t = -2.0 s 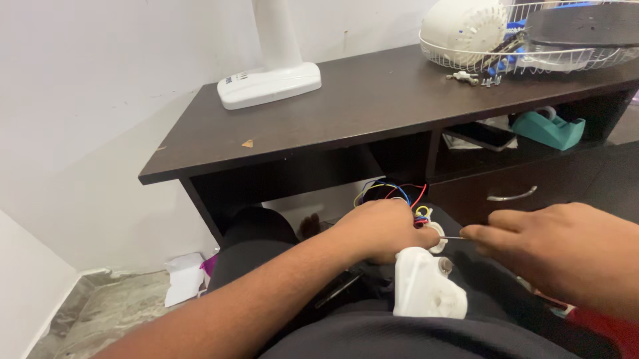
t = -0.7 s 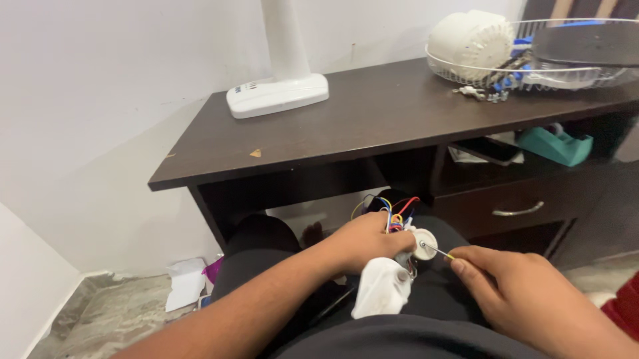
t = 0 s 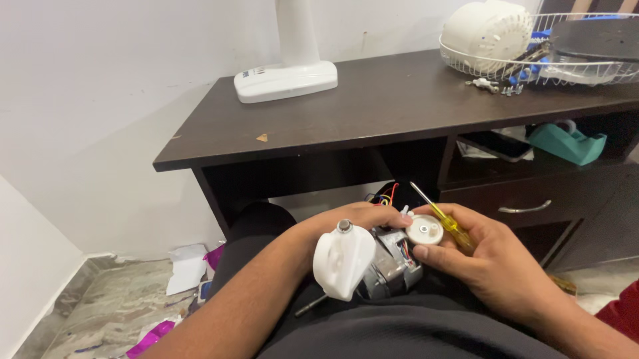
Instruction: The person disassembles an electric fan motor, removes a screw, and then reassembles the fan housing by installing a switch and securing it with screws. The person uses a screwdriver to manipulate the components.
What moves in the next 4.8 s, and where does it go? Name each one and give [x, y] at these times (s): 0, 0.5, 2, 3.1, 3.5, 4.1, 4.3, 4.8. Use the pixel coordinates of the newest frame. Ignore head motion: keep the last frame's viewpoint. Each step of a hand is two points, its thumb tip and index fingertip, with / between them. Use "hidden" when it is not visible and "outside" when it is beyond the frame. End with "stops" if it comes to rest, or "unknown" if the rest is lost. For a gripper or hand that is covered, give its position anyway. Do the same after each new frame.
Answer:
yellow-handled screwdriver: [446, 220] [446, 221] [452, 108] [419, 91] stops
left hand: [406, 218]/[407, 242] [339, 223]/[329, 232] [415, 208]/[415, 224] [410, 206]/[408, 225] [410, 207]/[408, 227] [405, 202]/[407, 220] stops
right hand: [420, 251]/[417, 220] [419, 251]/[418, 223] [459, 126]/[456, 99] [493, 149]/[505, 136] [488, 160]/[500, 139] [507, 175]/[538, 131] [509, 181]/[542, 136] [492, 175]/[520, 163]

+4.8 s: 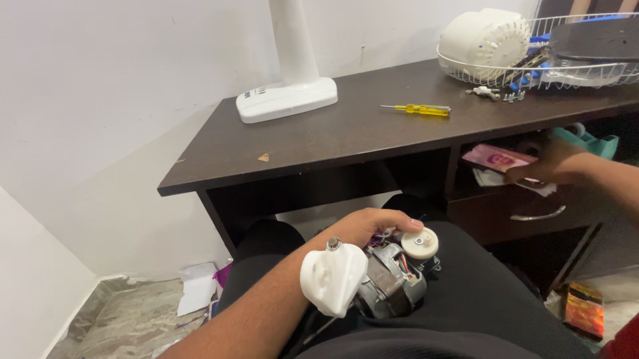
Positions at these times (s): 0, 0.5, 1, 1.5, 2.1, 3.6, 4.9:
fan motor with white bracket and crank wheel: [377, 276] [382, 277] [385, 280] [394, 279] [400, 283] [394, 285] [394, 287]
black smartphone: [501, 160] [489, 151] [501, 155] stops
left hand: [413, 225]/[416, 244] [416, 225]/[419, 242] [414, 224]/[416, 241] [401, 208]/[416, 238] [406, 213]/[424, 238] [400, 225]/[414, 249] [401, 228]/[413, 249]
right hand: [505, 184]/[533, 169] [494, 154]/[517, 144] [473, 254]/[481, 261] [437, 245]/[429, 234] [423, 270]/[427, 246] [418, 274]/[406, 233] [412, 270]/[419, 244]

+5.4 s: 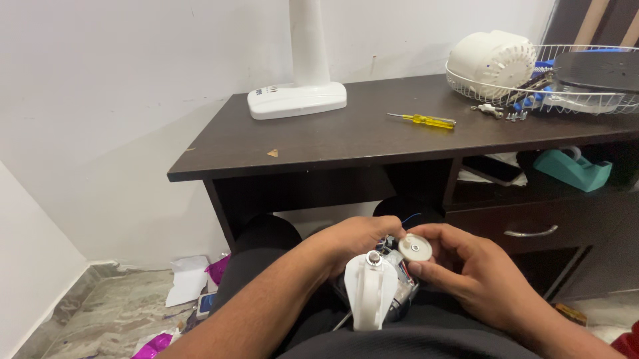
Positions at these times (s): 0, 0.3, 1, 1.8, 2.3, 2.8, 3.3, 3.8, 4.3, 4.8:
fan motor with white bracket and crank wheel: [384, 280] [381, 281] [371, 273] [363, 265] [364, 265] [361, 266] [371, 276] [373, 276] [370, 272] [363, 271]
left hand: [399, 233]/[404, 254] [393, 225]/[403, 247] [393, 228]/[398, 246] [372, 218]/[382, 240] [371, 221]/[381, 242] [371, 218]/[380, 236] [382, 232]/[394, 251] [384, 232]/[396, 252] [384, 223]/[394, 241] [377, 219]/[384, 238]
right hand: [408, 266]/[406, 243] [404, 262]/[403, 239] [424, 245]/[428, 237] [431, 254]/[457, 226] [431, 253]/[455, 228] [439, 251]/[455, 229] [396, 257]/[399, 234] [396, 255]/[399, 239] [421, 229]/[419, 201] [530, 114]/[530, 101]

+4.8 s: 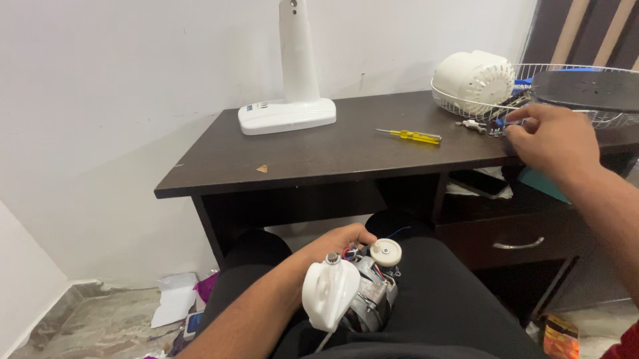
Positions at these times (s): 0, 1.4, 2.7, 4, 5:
small metal screw: hidden hidden hidden [496, 130] [439, 185]
right hand: [516, 132]/[515, 120] [561, 134]/[560, 143] [595, 111]/[599, 119] [501, 129]/[507, 124] [530, 65]/[517, 71]

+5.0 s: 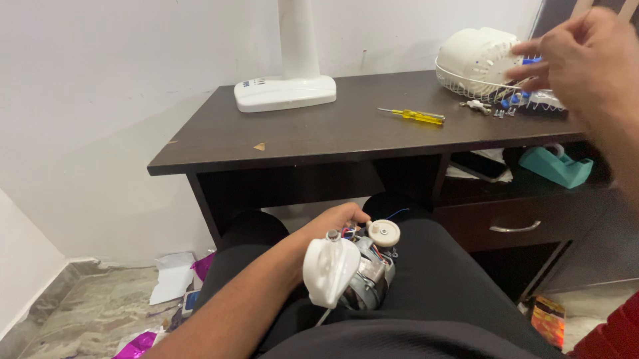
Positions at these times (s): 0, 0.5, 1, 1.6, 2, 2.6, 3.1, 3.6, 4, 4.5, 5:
fan motor with white bracket and crank wheel: [356, 268] [373, 274] [376, 271] [375, 275] [373, 272] [373, 269] [374, 268] [374, 271] [375, 272] [373, 270] [371, 267]
small metal screw: [446, 163] [398, 208] [400, 229] [395, 228] [396, 228] [397, 227] [395, 228] hidden hidden hidden [391, 230]
left hand: [365, 216]/[375, 233] [382, 224]/[393, 240] [385, 228]/[395, 242] [379, 235]/[392, 239] [377, 227]/[392, 243] [375, 226]/[391, 242] [376, 227]/[388, 243] [380, 229]/[389, 245] [379, 227]/[389, 245] [377, 228]/[388, 246] [385, 225]/[391, 244]
right hand: [551, 32]/[536, 39] [401, 215]/[398, 200] [407, 234]/[407, 224] [405, 236]/[403, 229] [405, 235]/[404, 229] [396, 240]/[396, 218] [397, 234]/[396, 228] [398, 236]/[407, 236] [395, 236]/[408, 241] [391, 231]/[402, 240] [424, 112]/[438, 109]

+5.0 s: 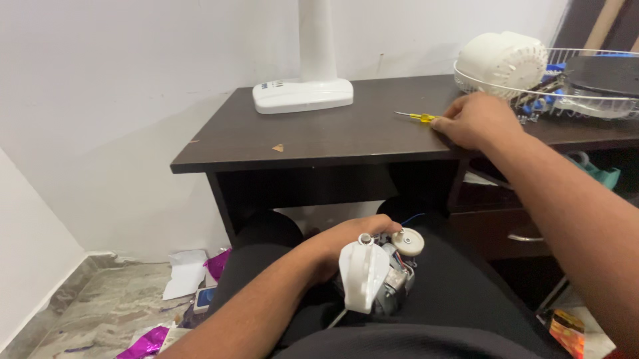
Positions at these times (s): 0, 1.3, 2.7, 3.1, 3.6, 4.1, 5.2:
yellow-handled screwdriver: [425, 119] [427, 182] [428, 181] [424, 184] [417, 190] [421, 187] [414, 186]
left hand: [395, 227]/[401, 247] [397, 235]/[419, 227] [403, 233]/[410, 233] [407, 235]/[411, 235] [398, 229]/[409, 216] [388, 232]/[410, 226] [392, 219]/[413, 232]
right hand: [435, 115]/[450, 112] [430, 176]/[439, 136] [435, 177]/[437, 137] [426, 182]/[432, 143] [428, 181]/[429, 151] [431, 175]/[431, 146] [424, 167]/[412, 144]

